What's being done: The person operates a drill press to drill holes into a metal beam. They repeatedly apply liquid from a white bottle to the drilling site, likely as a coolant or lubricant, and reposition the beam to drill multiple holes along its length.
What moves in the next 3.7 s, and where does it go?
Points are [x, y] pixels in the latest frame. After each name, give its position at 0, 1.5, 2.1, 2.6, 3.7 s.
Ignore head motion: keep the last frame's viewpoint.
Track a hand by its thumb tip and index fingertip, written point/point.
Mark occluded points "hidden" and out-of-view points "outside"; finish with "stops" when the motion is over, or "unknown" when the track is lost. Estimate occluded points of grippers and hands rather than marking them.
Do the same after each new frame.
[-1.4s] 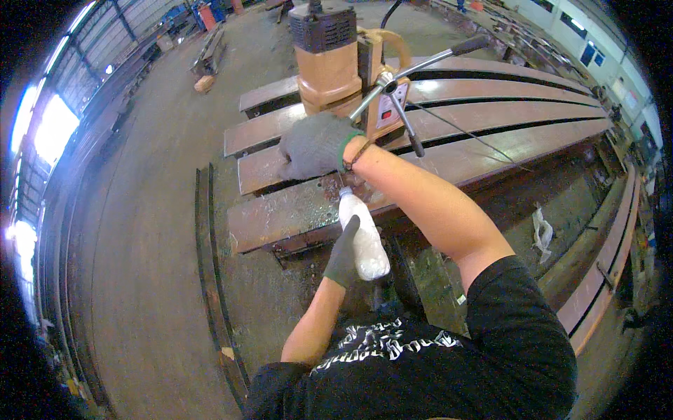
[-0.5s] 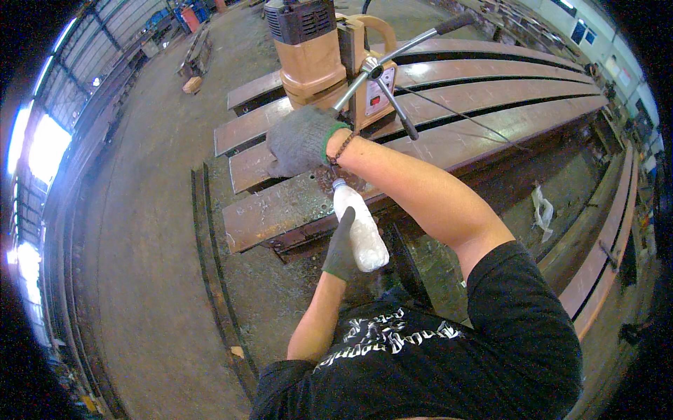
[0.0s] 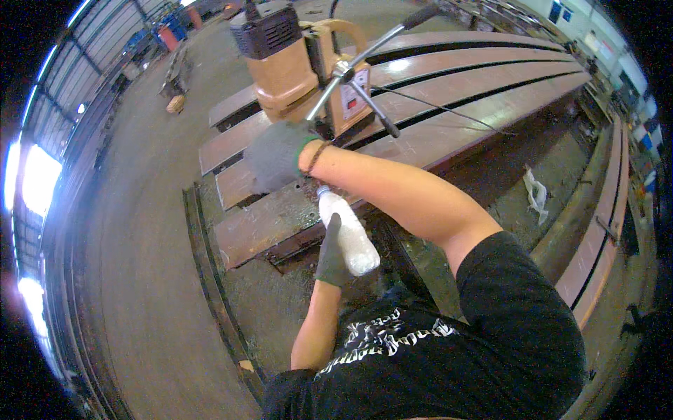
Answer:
white plastic bottle: [348, 232] [337, 237] [234, 229] [221, 219] [240, 212]
orange magnetic drill press with feed handle: [310, 71] [311, 79] [302, 86] [276, 84] [284, 88]
left hand: [332, 215]/[353, 217] [321, 222]/[340, 221] [235, 219]/[215, 217] [226, 209]/[197, 214] [161, 166]/[103, 203]
right hand: [259, 184]/[270, 165] [266, 184]/[274, 176] [411, 5]/[420, 6] [351, 90]/[347, 97] [348, 121]/[349, 120]

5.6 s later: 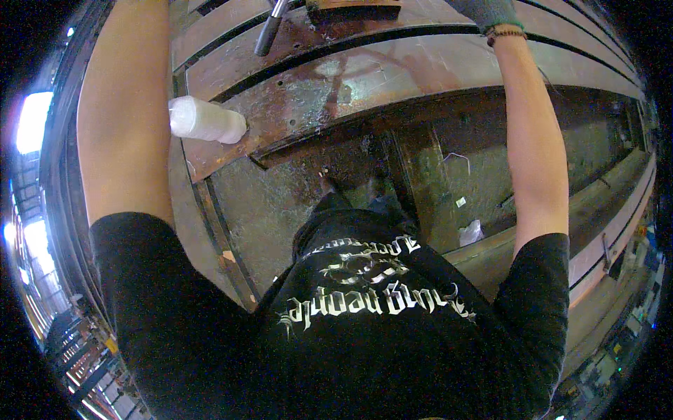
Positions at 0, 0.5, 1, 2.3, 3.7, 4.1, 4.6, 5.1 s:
orange magnetic drill press with feed handle: [352, 7] [345, 17] outside outside outside outside outside [221, 3]

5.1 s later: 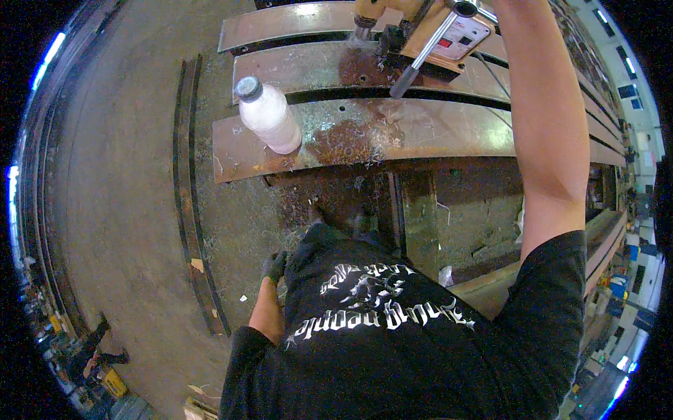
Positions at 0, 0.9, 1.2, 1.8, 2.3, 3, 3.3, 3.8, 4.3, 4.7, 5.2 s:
white plastic bottle: [269, 117] [269, 117] [269, 117] [269, 117] [269, 117] [318, 106] [380, 136] [389, 145] [382, 150] [386, 152] [374, 127]
orange magnetic drill press with feed handle: [426, 29] [426, 32] [426, 36] [442, 18] [451, 15] [432, 8] [421, 2] outside [396, 0] [407, 6] [389, 17]
left hand: [285, 251]/[284, 256] [278, 238]/[278, 245] [268, 266]/[268, 272] [241, 215]/[226, 217] [287, 129]/[235, 116] [345, 115]/[309, 96] [388, 131]/[387, 122] [390, 129]/[400, 136] [385, 135]/[397, 142] [386, 138]/[394, 144] [395, 147]/[376, 113]

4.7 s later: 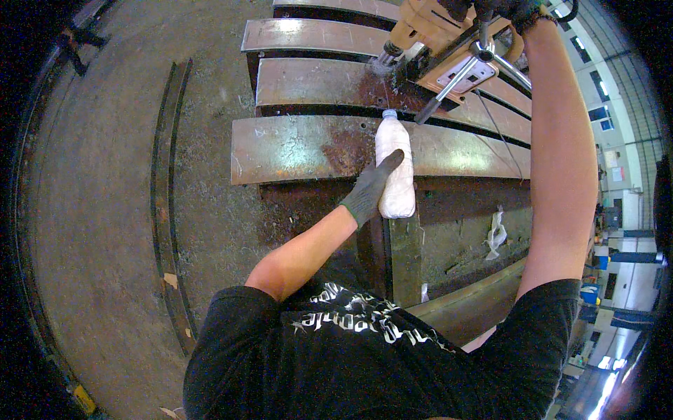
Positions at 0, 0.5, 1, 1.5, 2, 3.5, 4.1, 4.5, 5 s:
white plastic bottle: [394, 166] [396, 141] [389, 114] [384, 121] [384, 121] [393, 166] [392, 163] [402, 153] [392, 168]
orange magnetic drill press with feed handle: [450, 46] [440, 53] [452, 74] [445, 63] [448, 51] [445, 59] [446, 45] [436, 56] [436, 42]
left hand: [395, 154]/[394, 160] [410, 160]/[388, 130] [396, 145]/[373, 102] [365, 17]/outside [440, 6]/outside [419, 1]/outside [417, 14]/[414, 3] [458, 23]/[422, 5] [437, 15]/outside
right hand: outside outside outside outside [433, 82]/[433, 66] [385, 169]/[371, 161] [386, 168]/[371, 162] [407, 143]/[382, 154] [398, 152]/[382, 160]

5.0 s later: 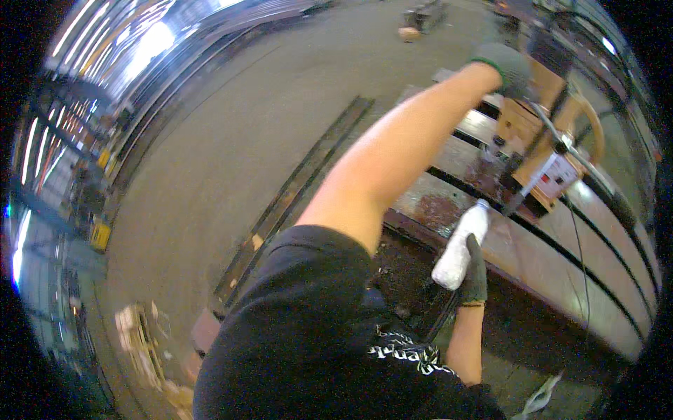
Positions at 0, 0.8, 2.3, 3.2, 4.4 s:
left hand: [540, 104]/[521, 79] [543, 102]/[532, 82] [537, 108]/[519, 84] [538, 111]/[519, 93] [533, 104]/[508, 93]
right hand: [478, 239]/[460, 239] [468, 236]/[455, 238] [482, 231]/[467, 237] [488, 227]/[466, 232] [469, 234]/[455, 238]

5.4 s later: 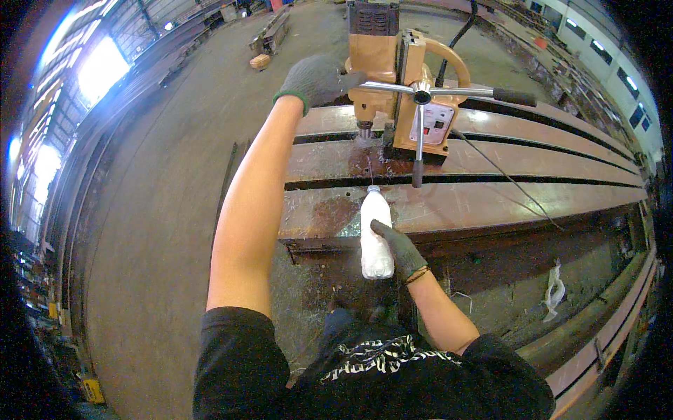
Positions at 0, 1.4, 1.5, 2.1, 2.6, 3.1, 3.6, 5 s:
orange magnetic drill press with feed handle: [402, 89] [412, 87] stops
left hand: [364, 80]/[343, 69] [365, 85]/[339, 81] [365, 85]/[339, 80] [367, 86]/[341, 82] [369, 90]/[348, 85] [379, 97]/[357, 89] stops

